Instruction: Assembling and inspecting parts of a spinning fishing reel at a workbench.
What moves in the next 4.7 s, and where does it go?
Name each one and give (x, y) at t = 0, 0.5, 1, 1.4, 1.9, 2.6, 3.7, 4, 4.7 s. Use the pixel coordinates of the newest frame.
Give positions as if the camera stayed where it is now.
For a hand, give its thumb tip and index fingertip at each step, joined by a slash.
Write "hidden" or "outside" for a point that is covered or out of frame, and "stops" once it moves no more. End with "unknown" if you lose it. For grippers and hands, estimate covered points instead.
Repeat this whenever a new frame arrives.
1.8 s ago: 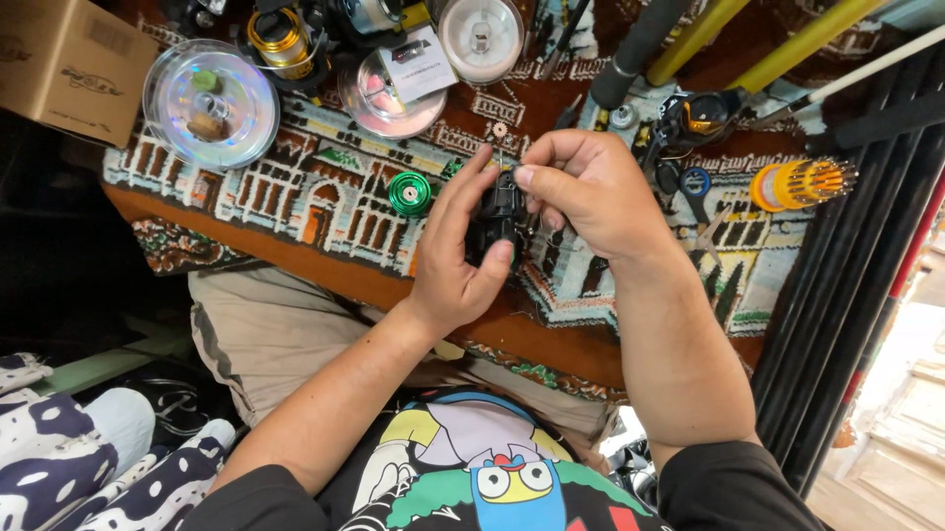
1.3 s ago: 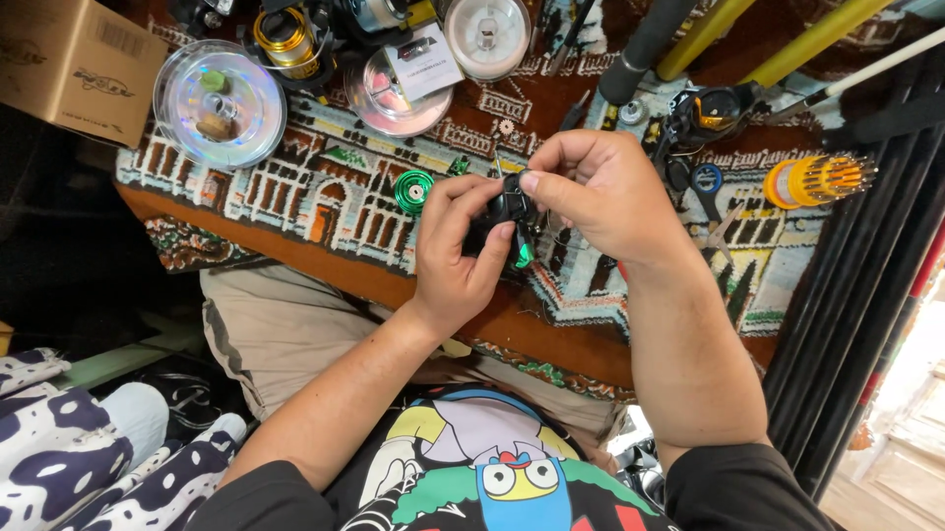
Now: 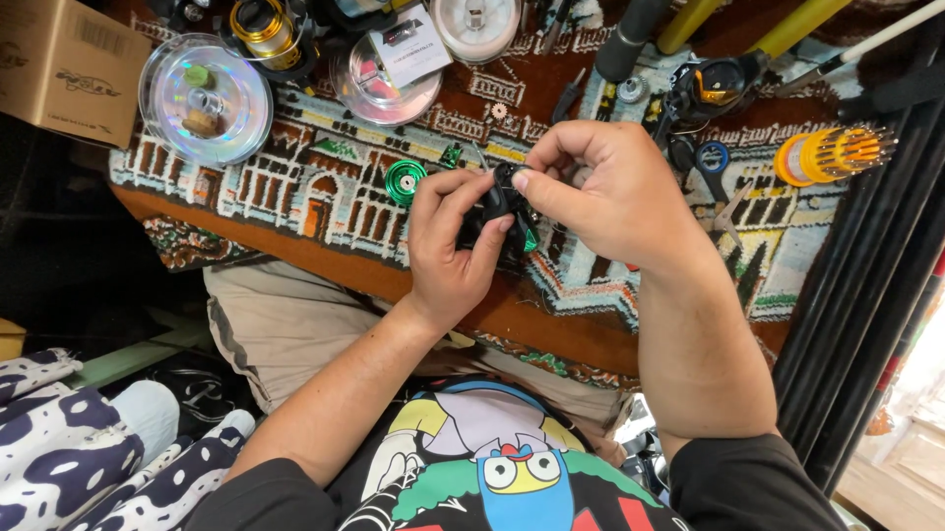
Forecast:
black and green spinning reel body: (499, 209) (505, 210) (514, 209) (520, 212) (518, 216) stops
left hand: (509, 213)/(494, 174) (513, 217)/(498, 177) (517, 216)/(512, 176) (519, 219)/(522, 177) (513, 226)/(525, 185) (514, 227)/(526, 186) (517, 224)/(529, 188) stops
right hand: (529, 184)/(528, 184) (532, 191)/(537, 191) (547, 195)/(552, 191) (551, 198)/(561, 190) (557, 213)/(563, 196) (558, 216)/(564, 199) (563, 196)/(567, 203) (558, 194)/(565, 205) (556, 197)/(562, 204)

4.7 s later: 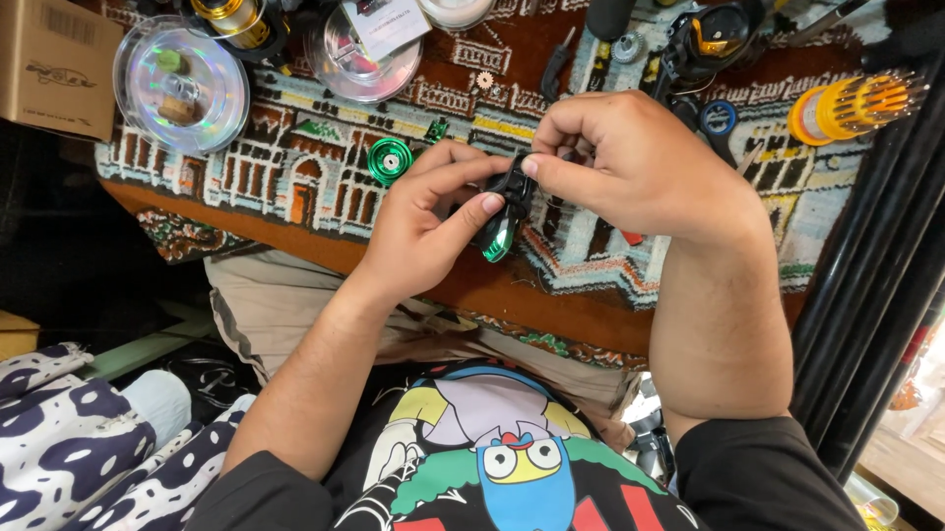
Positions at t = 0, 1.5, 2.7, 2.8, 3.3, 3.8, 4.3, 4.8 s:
black and green spinning reel body: (506, 199) (478, 163) (458, 174) stops
left hand: (494, 204)/(511, 169) (483, 190)/(463, 145) (463, 195)/(446, 175) (461, 196)/(442, 175) (466, 195)/(445, 176) (479, 195)/(450, 174) (466, 195)/(441, 172) (459, 191)/(445, 178)
right hand: (541, 169)/(549, 177) (512, 173)/(514, 168) (484, 205)/(495, 188) (479, 205)/(493, 189) (477, 189)/(489, 167) (478, 182)/(482, 163) stops

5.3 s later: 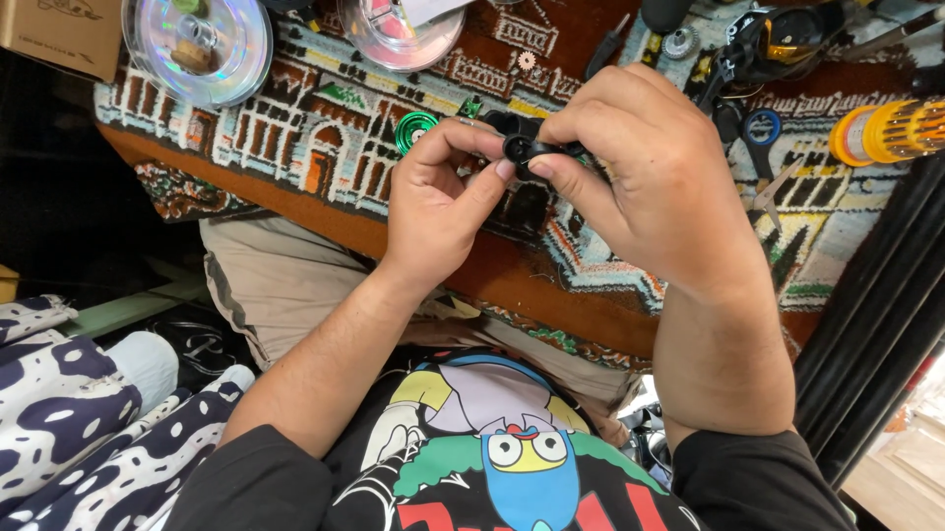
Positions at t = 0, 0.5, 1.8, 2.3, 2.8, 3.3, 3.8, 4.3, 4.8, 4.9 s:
left hand: (506, 173)/(499, 158) (509, 174)/(502, 158) (510, 176)/(505, 162) (514, 184)/(504, 160) (521, 190)/(497, 169) (520, 192)/(499, 173) (521, 193)/(500, 174) (523, 192)/(502, 174) (522, 196)/(499, 169) (528, 203)/(499, 169)

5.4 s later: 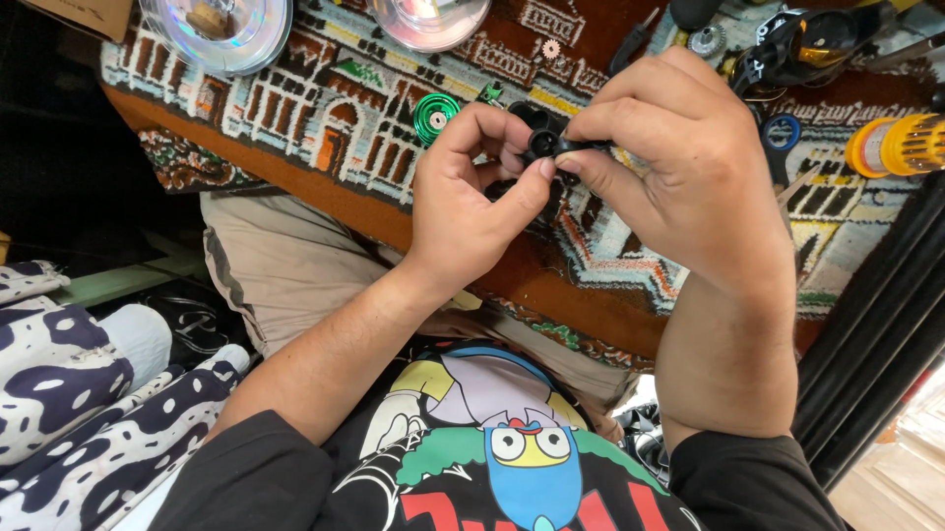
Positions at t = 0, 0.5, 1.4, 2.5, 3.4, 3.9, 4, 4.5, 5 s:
black and green spinning reel body: (539, 152) (540, 154) (540, 164) (541, 171) (545, 206) (535, 180) (536, 174) (533, 164) (533, 173)
left hand: (544, 174)/(525, 153) (546, 175)/(523, 152) (547, 180)/(525, 159) (554, 195)/(560, 157) (555, 182)/(572, 164) (507, 118)/(568, 135) (510, 161)/(564, 110) (542, 182)/(561, 119) (530, 169)/(563, 129)
right hand: (564, 165)/(573, 139) (564, 161)/(574, 140) (561, 170)/(578, 151) (572, 176)/(580, 157) (578, 158)/(570, 141) (615, 154)/(582, 126) (611, 144)/(582, 117) (611, 135)/(585, 113) (650, 161)/(584, 124)

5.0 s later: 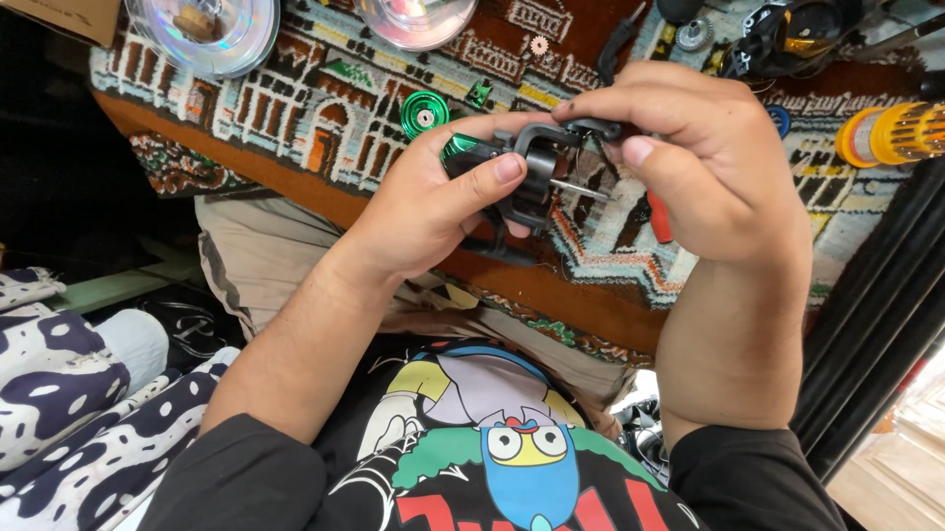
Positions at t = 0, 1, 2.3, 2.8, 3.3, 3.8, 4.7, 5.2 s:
left hand: (516, 167)/(549, 126) (511, 181)/(553, 136) (541, 210)/(547, 129) (543, 196)/(533, 114) (550, 184)/(529, 107) (552, 181)/(525, 106) (541, 185)/(525, 115) (532, 180)/(516, 120)
right hand: (636, 156)/(569, 120) (636, 162)/(576, 131) (620, 177)/(565, 138) (578, 151)/(546, 114) (570, 146)/(545, 98) (561, 150)/(537, 92) (566, 148)/(540, 116) (581, 149)/(545, 116)

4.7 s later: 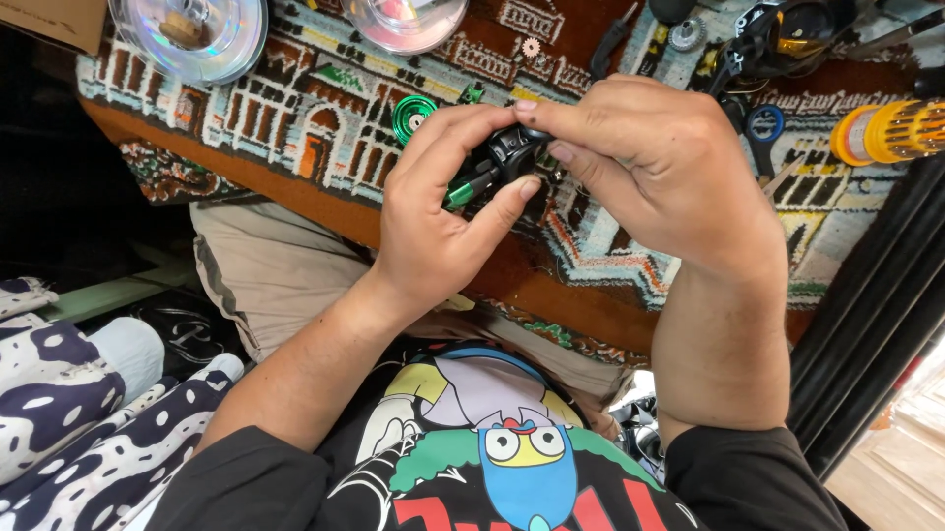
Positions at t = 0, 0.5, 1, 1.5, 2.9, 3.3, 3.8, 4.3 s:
black and green spinning reel body: (505, 162) (512, 163) (520, 165) (502, 184) stops
left hand: (531, 185)/(513, 116) (521, 181)/(504, 122) (525, 184)/(512, 132) (484, 152)/(495, 132) (501, 168)/(509, 140) (504, 174)/(505, 144) (503, 170)/(504, 140) (493, 159)/(503, 135)
right hand: (555, 148)/(528, 117) (570, 149)/(533, 117) (585, 157)/(543, 122) (590, 158)/(536, 132) (559, 177)/(545, 149) (565, 184)/(549, 149) (557, 171)/(548, 142) (554, 161)/(542, 139)

